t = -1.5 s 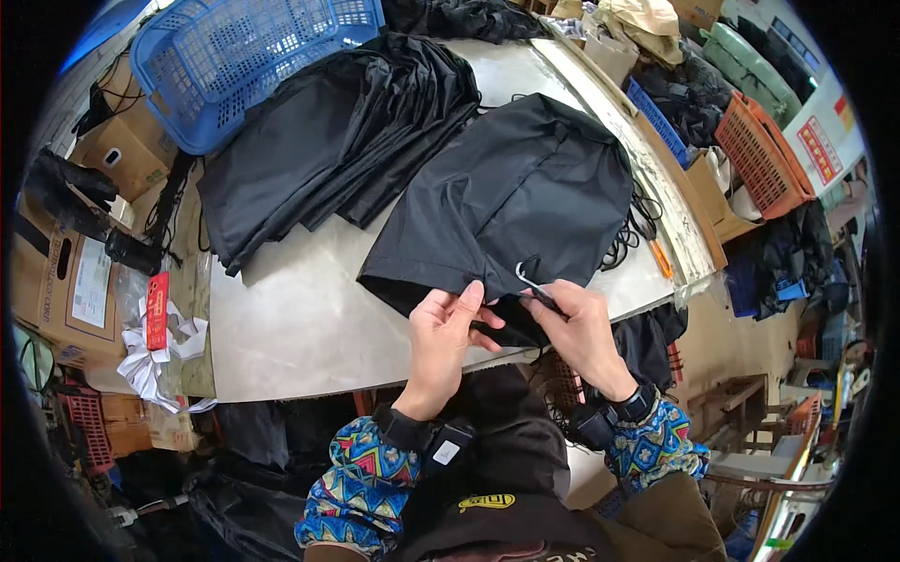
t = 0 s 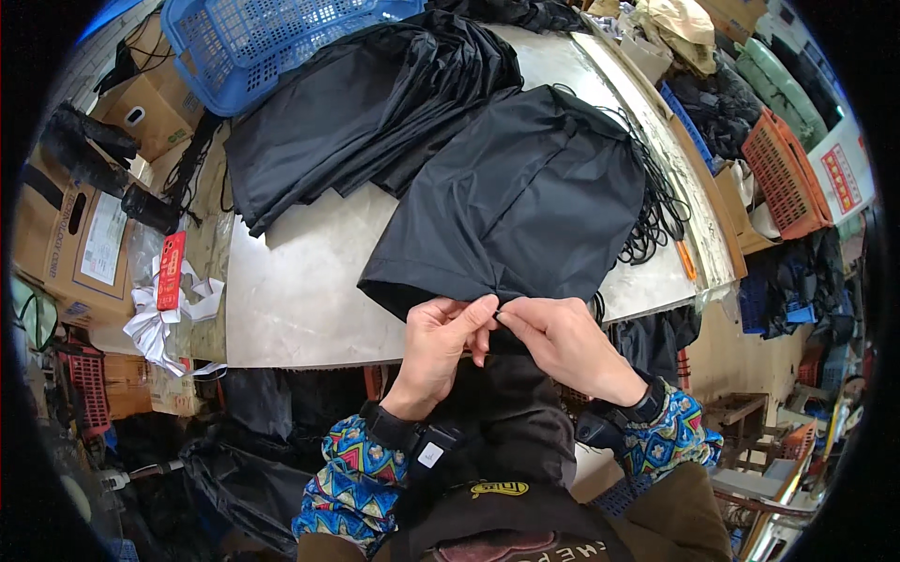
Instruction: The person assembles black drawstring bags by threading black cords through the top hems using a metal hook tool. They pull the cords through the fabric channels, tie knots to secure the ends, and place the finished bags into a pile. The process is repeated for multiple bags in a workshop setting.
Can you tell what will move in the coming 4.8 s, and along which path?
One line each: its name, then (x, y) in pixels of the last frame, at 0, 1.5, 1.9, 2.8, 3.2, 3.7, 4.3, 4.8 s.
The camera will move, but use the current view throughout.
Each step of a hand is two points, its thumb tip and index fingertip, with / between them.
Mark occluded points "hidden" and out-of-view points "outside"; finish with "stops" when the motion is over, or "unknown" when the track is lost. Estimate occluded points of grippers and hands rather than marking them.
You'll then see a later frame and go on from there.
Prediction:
black drawstring bag: (513, 204) (558, 151) (496, 194) (466, 222) (470, 219) (473, 200) (463, 185) (477, 188)
metal hook tool: (499, 313) hidden hidden hidden (560, 314) (521, 350) (559, 351) (606, 377)
black cord: hidden hidden (663, 307) (534, 341) (557, 334) (532, 354) (509, 336) (561, 353)
left hand: (488, 299)/(491, 315) (513, 257)/(511, 251) (437, 281)/(447, 256) (497, 368)/(502, 361) (500, 361)/(505, 357) (496, 333)/(509, 335) (462, 312)/(474, 321) (447, 278)/(467, 305)
right hand: (509, 323)/(508, 318) (583, 271)/(568, 265) (819, 315)/(812, 301) (512, 370)/(506, 366) (523, 358)/(517, 357) (547, 378)/(547, 362) (570, 371)/(569, 342) (603, 386)/(595, 375)

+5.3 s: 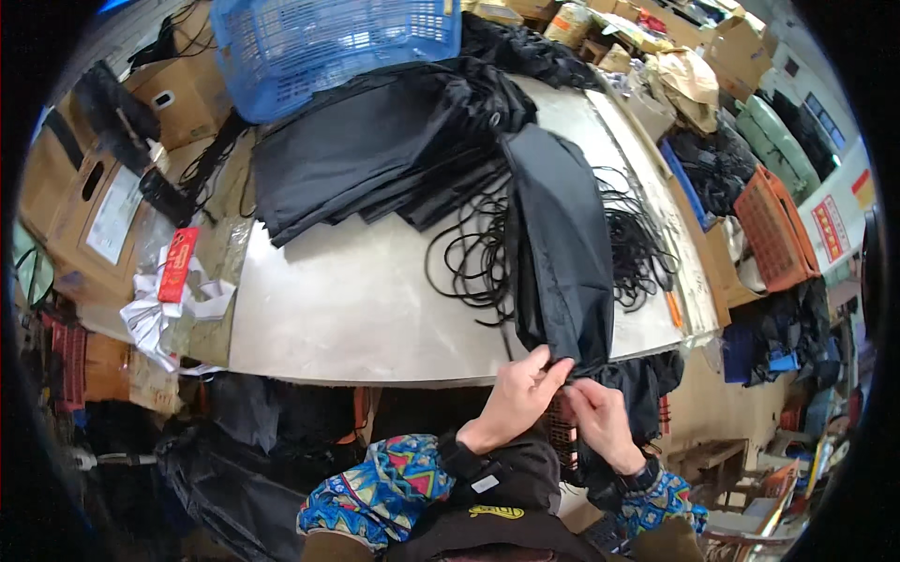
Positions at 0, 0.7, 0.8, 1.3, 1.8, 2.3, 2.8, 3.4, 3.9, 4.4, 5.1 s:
black drawstring bag: (562, 246) (633, 288) (626, 294) (535, 304) (281, 298) (415, 252) (406, 278) (413, 290) (435, 241) (515, 251) (456, 270)
metal hook tool: hidden hidden hidden (747, 325) hidden hidden hidden (504, 423) (515, 370) (472, 375) (521, 268)
black cord: (624, 393) (769, 395) (795, 392) (724, 305) (157, 342) (281, 370) hidden hidden (333, 353) (335, 289) hidden
left hand: (556, 357)/(536, 370) (526, 367)/(521, 352) (540, 375)/(527, 335) (381, 237)/(380, 229) (160, 380)/(177, 369) (348, 324)/(349, 309) (345, 336)/(357, 339) (420, 198)/(419, 166) (358, 148)/(365, 160) (493, 336)/(495, 272) (335, 273)/(331, 285)

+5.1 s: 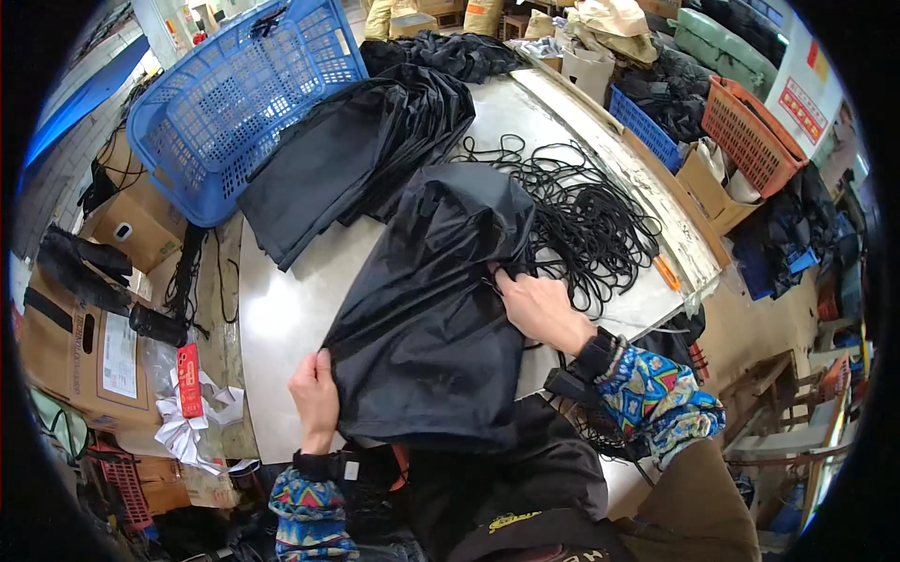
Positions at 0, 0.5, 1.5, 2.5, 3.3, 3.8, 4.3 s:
black drawstring bag: (436, 309) (438, 285) (414, 288) stops
metal hook tool: (495, 289) (481, 341) hidden hidden (520, 450) (493, 446) (487, 459)
black cord: hidden hidden (548, 385) (441, 442) (447, 442) (476, 452) (480, 456)
left hand: (323, 353)/(324, 363) (403, 288)/(399, 257) (408, 472)/(421, 467) (285, 494)/(286, 476) (453, 448)/(463, 429) (471, 460)/(475, 451) (475, 462)/(477, 455)
right hand: (514, 296)/(505, 273) (488, 349)/(488, 315) (641, 274)/(646, 293) (621, 341)/(626, 352) (506, 469)/(502, 472) (503, 458)/(496, 454) (501, 465)/(499, 482)

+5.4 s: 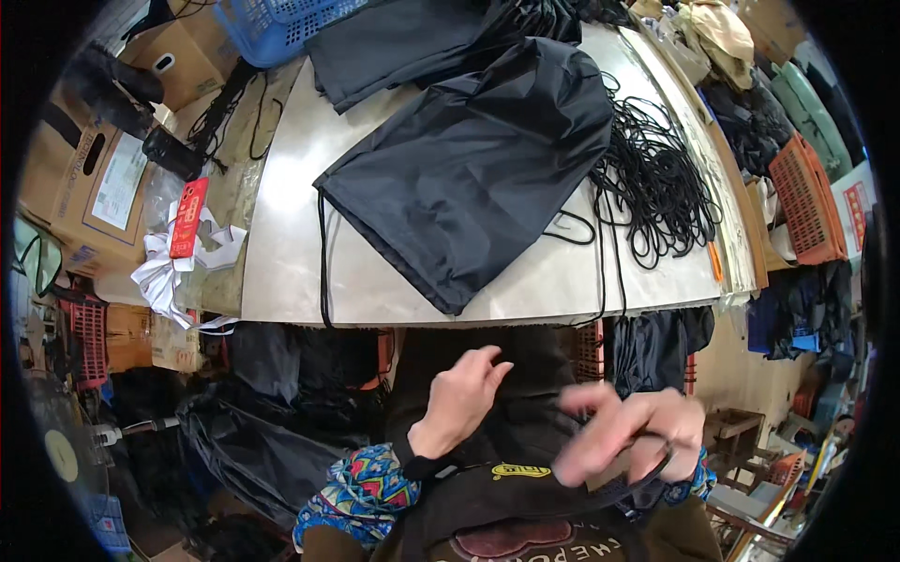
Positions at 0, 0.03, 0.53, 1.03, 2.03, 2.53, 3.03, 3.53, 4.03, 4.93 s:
black drawstring bag: (471, 171) (471, 171) (491, 163) (504, 167) (494, 168) (462, 143) (468, 172) (542, 166) (573, 140) (481, 142)
metal hook tool: (589, 445) (592, 447) (559, 357) (531, 290) (520, 321) (599, 323) (605, 320) (576, 302) hidden hidden
black cord: (323, 260) (323, 260) (323, 260) (323, 260) (323, 260) (323, 260) (351, 317) (349, 160) (407, 59) (341, 167)
black cord: (640, 478) (655, 464) (602, 356) (547, 315) (575, 319) (530, 288) (569, 308) (592, 293) (599, 298) (608, 304)
left hand: (495, 358)/(489, 349) (499, 359)/(489, 346) (478, 273)/(480, 289) (486, 263)/(489, 287) (511, 275)/(499, 289) (441, 238)/(436, 258) (517, 271)/(510, 301) (556, 293)/(555, 319) (564, 256)/(549, 260) (362, 223)/(365, 217)
right hand: (621, 470)/(624, 464) (654, 455)/(644, 461) (597, 372)/(584, 380) (524, 311)/(531, 299) (535, 339)/(539, 333) (601, 336)/(594, 311) (611, 328)/(609, 317) (582, 316)/(582, 310) (575, 296)/(571, 299) (779, 316)/(768, 314)

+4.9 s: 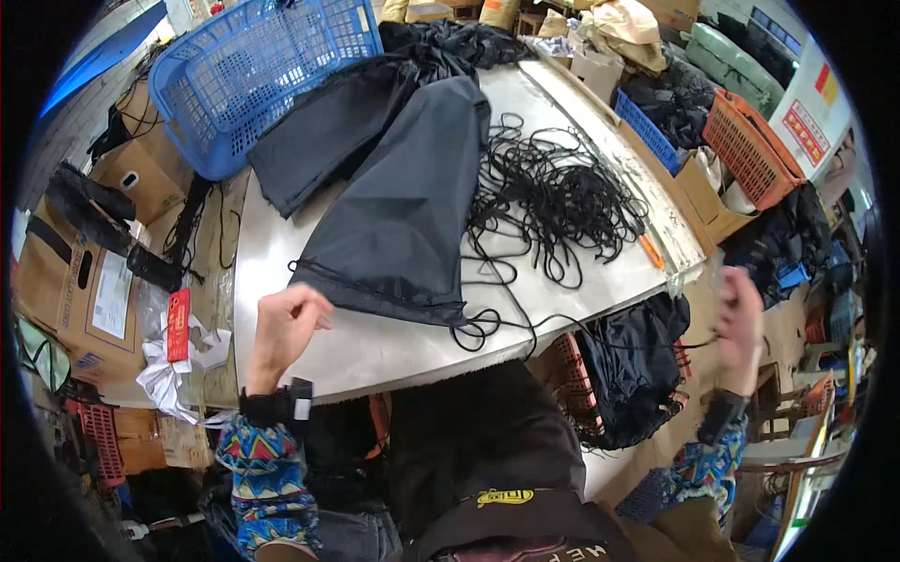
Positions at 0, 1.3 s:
black drawstring bag: (401, 218) (393, 238)
black cord: (562, 323) (465, 297)
left hand: (320, 308)/(323, 303) (415, 351)/(425, 362)
right hand: (737, 271)/(725, 274) (464, 318)/(453, 311)

